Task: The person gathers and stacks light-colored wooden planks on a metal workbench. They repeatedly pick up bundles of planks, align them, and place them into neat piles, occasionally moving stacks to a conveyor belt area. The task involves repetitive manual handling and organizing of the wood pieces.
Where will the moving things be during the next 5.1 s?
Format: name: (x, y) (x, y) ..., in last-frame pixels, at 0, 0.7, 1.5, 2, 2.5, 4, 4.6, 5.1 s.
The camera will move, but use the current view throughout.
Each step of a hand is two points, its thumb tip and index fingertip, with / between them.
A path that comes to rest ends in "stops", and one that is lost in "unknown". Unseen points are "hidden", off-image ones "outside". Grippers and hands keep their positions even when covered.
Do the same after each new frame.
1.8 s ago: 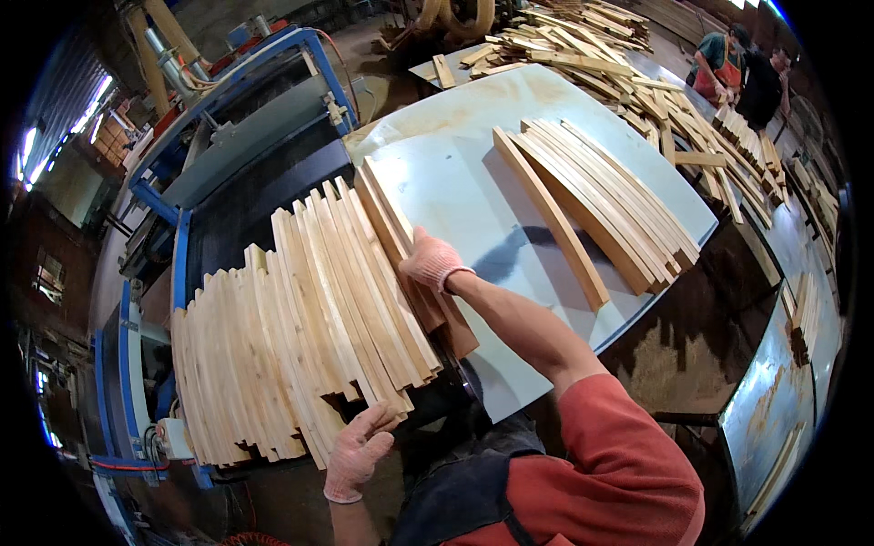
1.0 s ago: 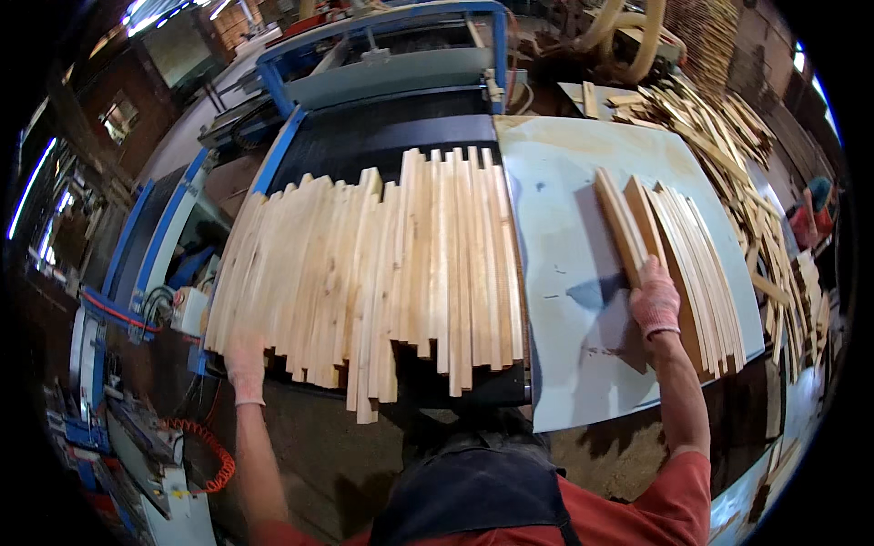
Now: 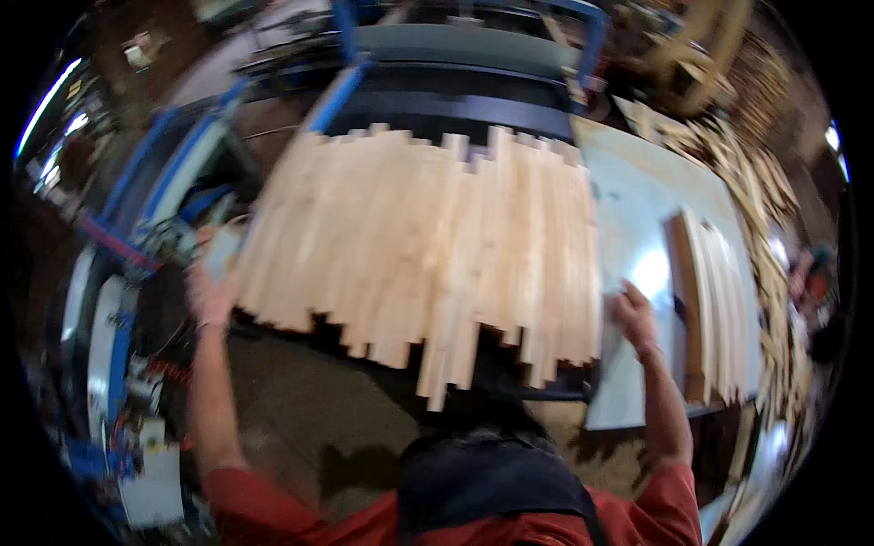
single pale wooden plank: hidden (548, 256) (550, 240) (653, 250) (654, 292) stops
wide row of wooden planks: (417, 253) (417, 253) (417, 253) (417, 253) (417, 253) (402, 250) (446, 208) (528, 133)
left hand: (227, 273)/(201, 258) (212, 262)/(186, 247) (213, 269)/(188, 246) (203, 270)/(180, 251) (529, 264)/(533, 234) (220, 265)/(181, 253) (262, 308)/(272, 291) (486, 424)/(493, 421)
right hand: (618, 298)/(618, 284) (522, 396)/(546, 343) (549, 329)/(563, 283) (641, 366)/(667, 329) (679, 335)/(699, 312) (586, 272)/(582, 266) (576, 269)/(582, 264) (624, 380)/(630, 356)

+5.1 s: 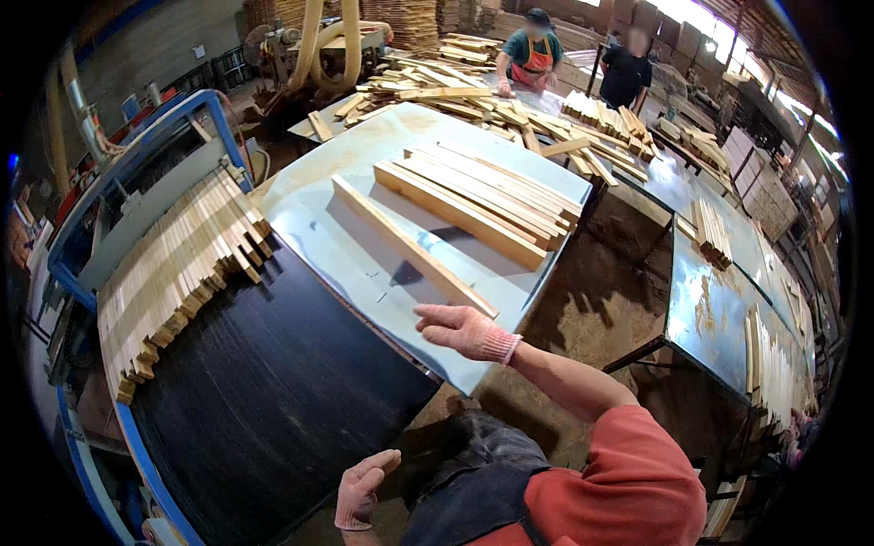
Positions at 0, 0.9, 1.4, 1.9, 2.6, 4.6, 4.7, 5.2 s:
single pale wooden plank: (412, 247) (467, 190) (672, 430) (643, 519) (638, 509) hidden hidden hidden
left hand: (379, 465)/(392, 453) (462, 320)/(471, 323) (534, 384)/(537, 386) (514, 402)/(512, 404) (462, 433)/(456, 439) (472, 269)/(459, 262) (472, 253)/(452, 249) (485, 249)/(454, 246)
right hand: (425, 333)/(417, 310) (546, 286)/(519, 277) (595, 439)/(595, 439) (587, 512)/(586, 517) (593, 495)/(586, 503) (569, 202)/(567, 202) (553, 190)/(544, 192) (501, 162)/(499, 182)

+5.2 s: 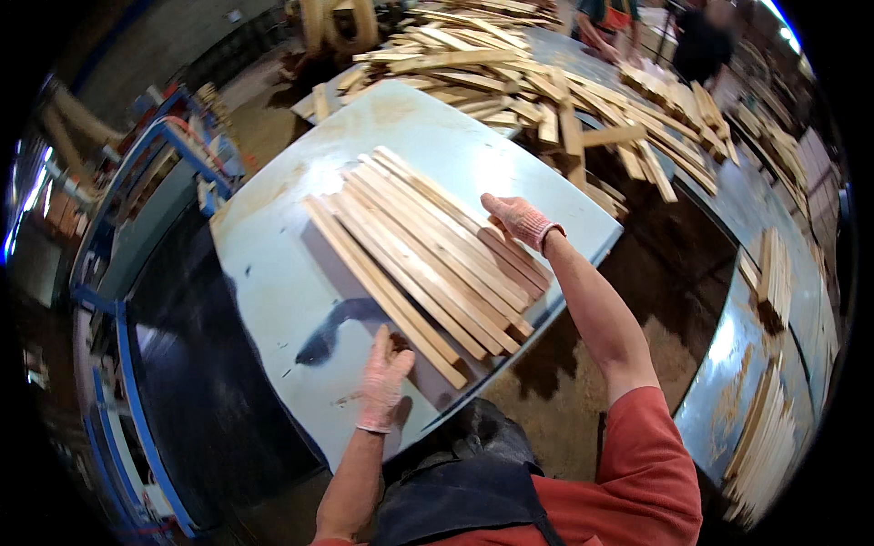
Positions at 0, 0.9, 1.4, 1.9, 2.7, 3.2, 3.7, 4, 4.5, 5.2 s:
bundle of pale wooden planks: (426, 263) (219, 409) (169, 447) (162, 435) stops
left hand: (409, 353)/(386, 328) (236, 463)/(211, 450) outside (308, 476)/(314, 481) (476, 436)/(471, 441) (566, 369)/(558, 377) (620, 287)/(614, 289) (641, 275)/(635, 283) (629, 199)/(623, 214) (616, 152)/(613, 157)
right hand: (481, 197)/(485, 218) (243, 424)/(253, 397) (175, 458)/(184, 433) (254, 506)/(251, 498) (570, 478)/(569, 480) (589, 456)/(586, 458) (664, 382)/(663, 382) (692, 344)/(692, 344) (718, 263)/(724, 265) (711, 212)/(712, 214)

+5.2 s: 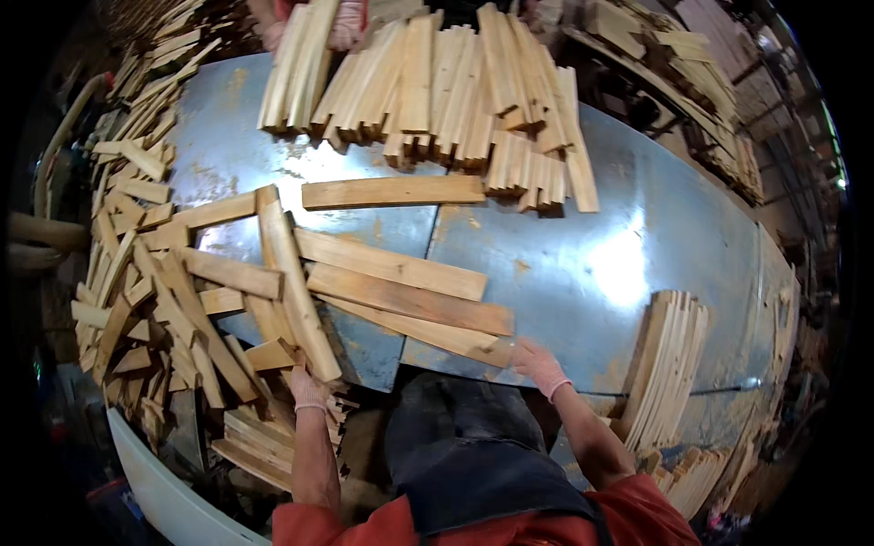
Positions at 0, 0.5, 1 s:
flat tan wooden plank: (299, 289) (274, 296) (265, 445)
left hand: (299, 351)/(305, 345) (290, 380)/(275, 368) outside/(246, 533)

